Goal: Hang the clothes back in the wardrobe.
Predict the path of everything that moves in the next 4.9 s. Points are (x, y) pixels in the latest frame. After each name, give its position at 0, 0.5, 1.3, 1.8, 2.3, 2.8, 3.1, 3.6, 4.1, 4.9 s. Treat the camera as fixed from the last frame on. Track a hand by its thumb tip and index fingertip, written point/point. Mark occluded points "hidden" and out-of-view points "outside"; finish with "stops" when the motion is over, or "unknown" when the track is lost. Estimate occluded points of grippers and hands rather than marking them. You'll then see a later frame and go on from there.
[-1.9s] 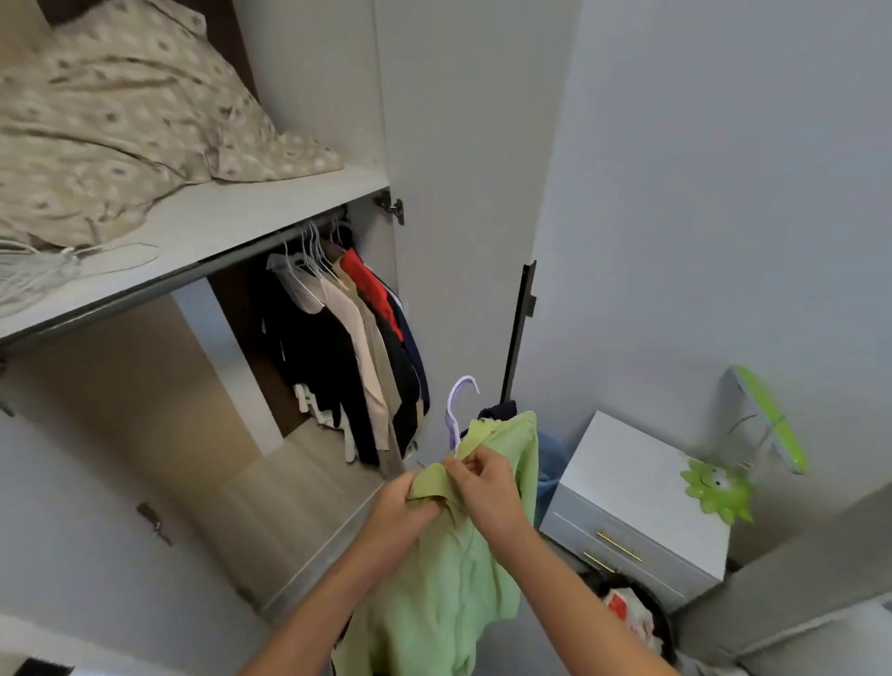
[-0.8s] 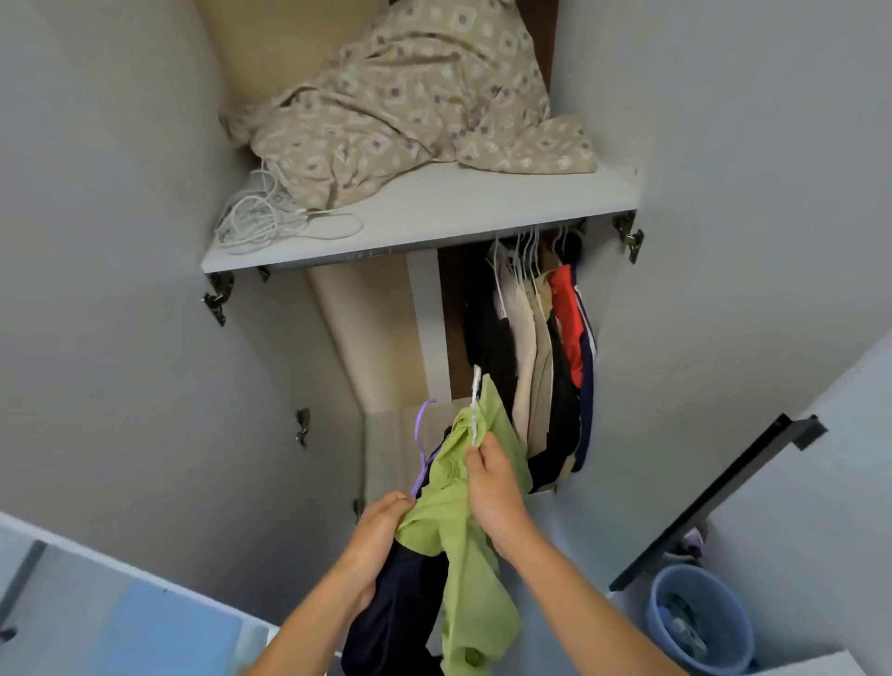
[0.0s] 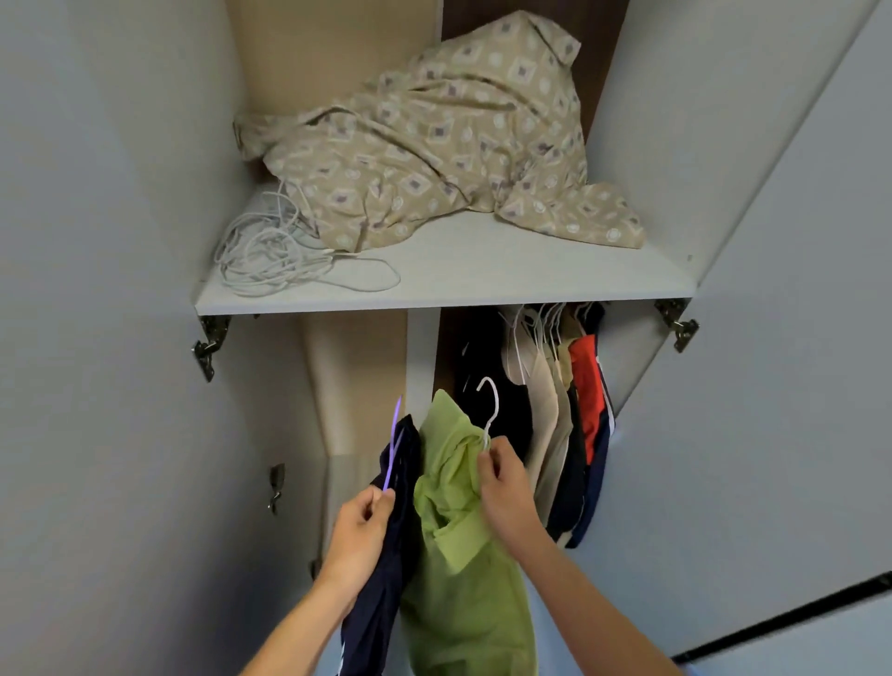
light green shirt on white hanger: (463, 565) (476, 473) (474, 417) (480, 427) (484, 434) (487, 438) (487, 389) (487, 389) (487, 389) hidden
navy striped pants on purple hanger: (383, 565) (428, 459) (442, 414) (445, 419) (448, 428) (437, 423) (403, 424) (328, 417) (304, 425) (329, 454)
left hand: (390, 490)/(374, 525) (416, 399)/(413, 418) (428, 346)/(425, 366) (430, 346)/(433, 362) (435, 364)/(436, 347) (416, 383)/(416, 358) (370, 383)/(373, 359) (271, 427)/(285, 378) (288, 488)/(283, 442) outside
right hand: (484, 452)/(486, 469) (486, 376)/(490, 388) (483, 323)/(483, 327) (490, 341)/(490, 326) (496, 375)/(491, 348) (473, 367)/(472, 342) (393, 363)/(388, 334) (300, 367)/(299, 331) (294, 382)/(286, 353) outside

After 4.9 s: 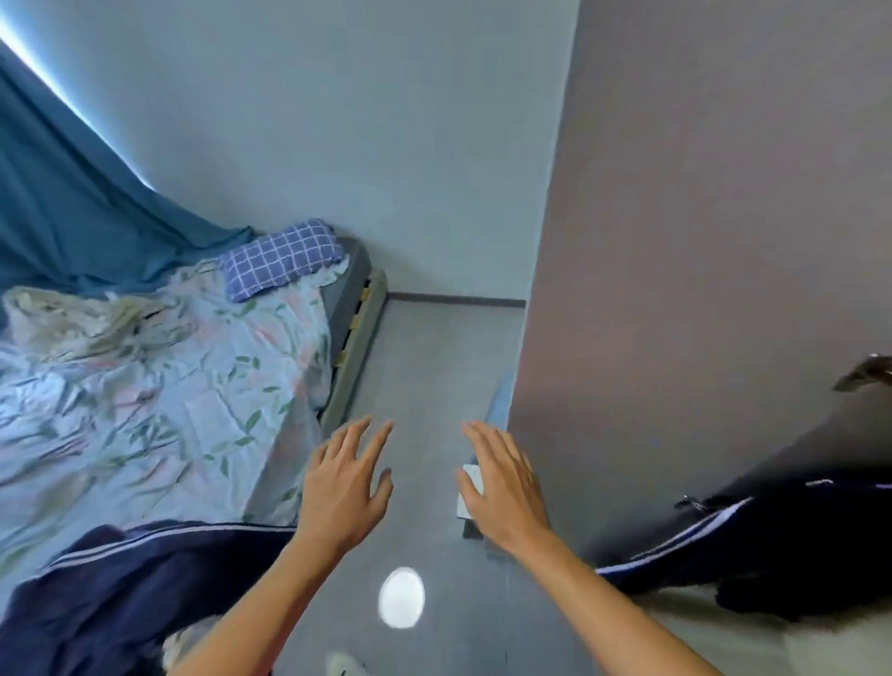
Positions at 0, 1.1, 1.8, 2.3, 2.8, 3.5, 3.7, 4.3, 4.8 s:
navy striped shorts on white hanger: (139, 592) (139, 592) (139, 592) (106, 644) (126, 640) (121, 636) (112, 636) (108, 612) (134, 545)
left hand: (388, 471)/(385, 426) outside outside outside outside outside outside (1, 647)/outside (32, 600)/(37, 592)
right hand: (461, 466)/(469, 421) (26, 496)/(19, 478) (61, 571)/(40, 558) (57, 583)/(60, 565) (73, 582)/(83, 568) (71, 566)/(67, 553) (59, 572)/(43, 569) (75, 544)/(77, 539) (120, 475)/(137, 466)

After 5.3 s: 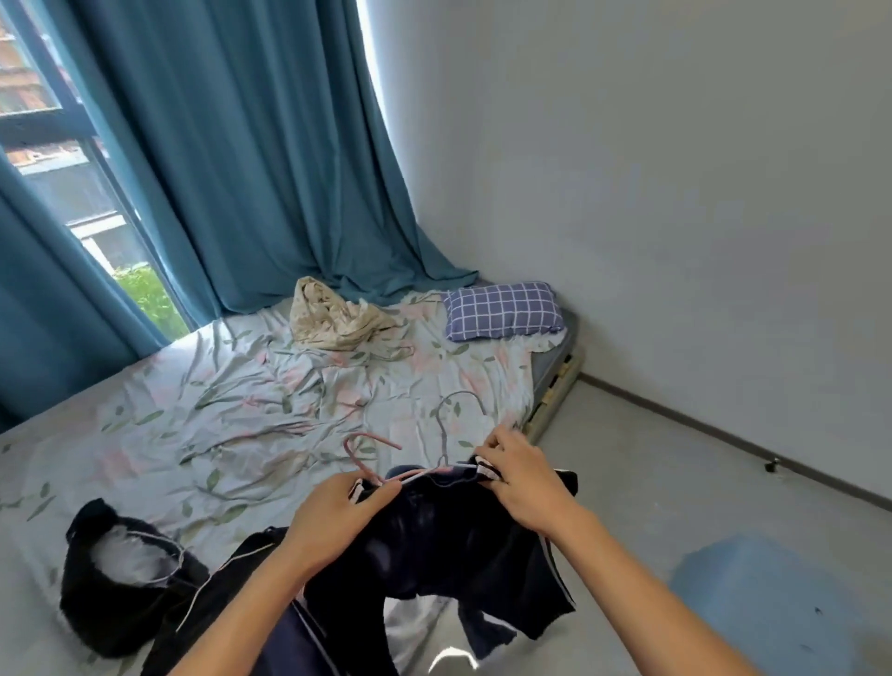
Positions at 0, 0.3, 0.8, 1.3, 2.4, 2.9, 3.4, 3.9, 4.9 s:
navy striped shorts on white hanger: (460, 544) (501, 554) outside outside outside outside outside outside outside
blue pants on pink hanger: (300, 634) (325, 610) outside outside outside hidden outside outside outside
left hand: (399, 478)/(391, 492) (458, 498)/(457, 507) outside outside outside unknown
right hand: (483, 476)/(474, 462) (571, 516)/(562, 476) outside outside unknown

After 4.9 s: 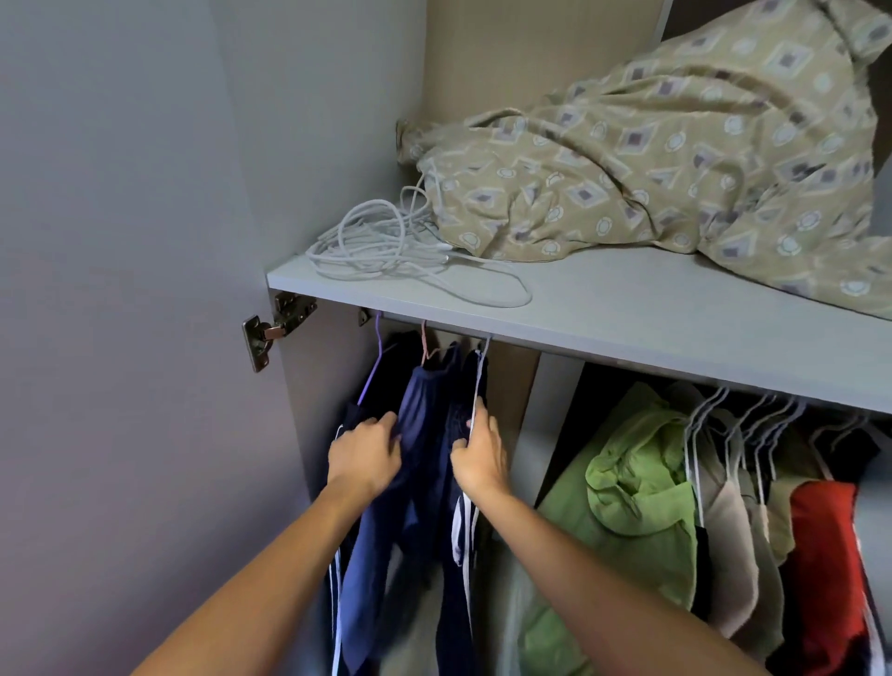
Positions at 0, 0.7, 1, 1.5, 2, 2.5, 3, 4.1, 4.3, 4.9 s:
navy striped pants on purple hanger: (369, 404) (345, 404) (342, 535) stops
navy striped shorts on white hanger: (463, 523) (399, 471) (420, 503) stops
blue pants on pink hanger: (397, 509) (356, 574) (354, 593) stops
left hand: (396, 433)/(388, 433) (357, 450)/(350, 435) (304, 564)/(289, 531) unknown
right hand: (466, 441)/(479, 398) (407, 434)/(413, 406) (367, 501)/(361, 474) outside unknown

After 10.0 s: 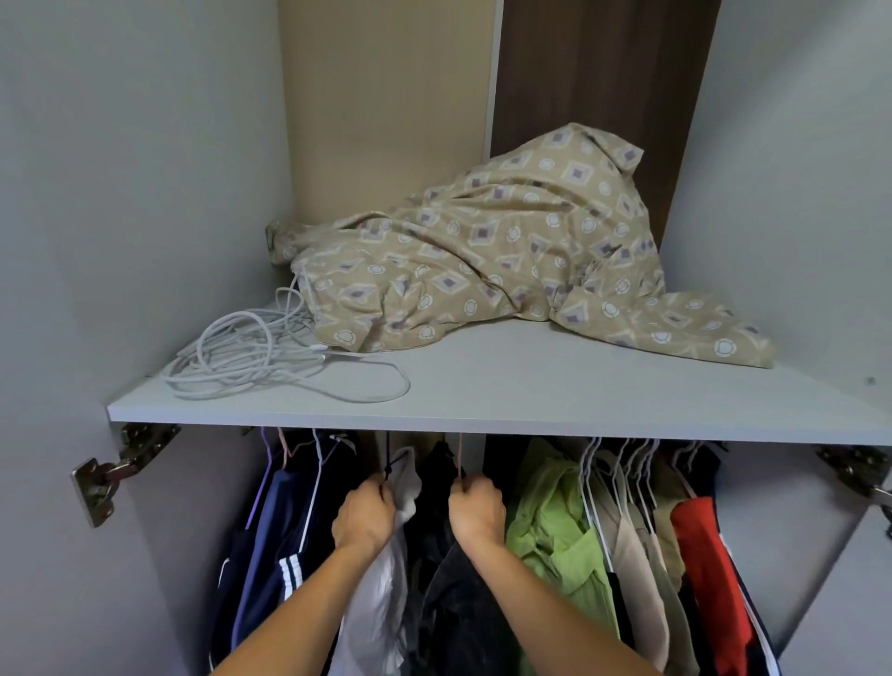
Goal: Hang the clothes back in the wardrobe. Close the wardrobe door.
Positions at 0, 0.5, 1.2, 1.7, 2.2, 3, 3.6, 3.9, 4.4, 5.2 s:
black skirt on pale pink hanger: (460, 599) (456, 629) (461, 646) stops
white skirt on dark hanger: (376, 592) (371, 638) outside stops
white wardrobe door with black handle: (857, 613) (857, 613) (857, 613) (857, 613) (857, 613) outside (838, 442) (799, 359) (821, 340) hidden
left hand: (384, 481)/(386, 497) (386, 500)/(379, 502) (466, 601)/(443, 571) outside unknown
right hand: (460, 484)/(459, 495) (458, 500)/(461, 502) (569, 615)/(565, 573) outside unknown

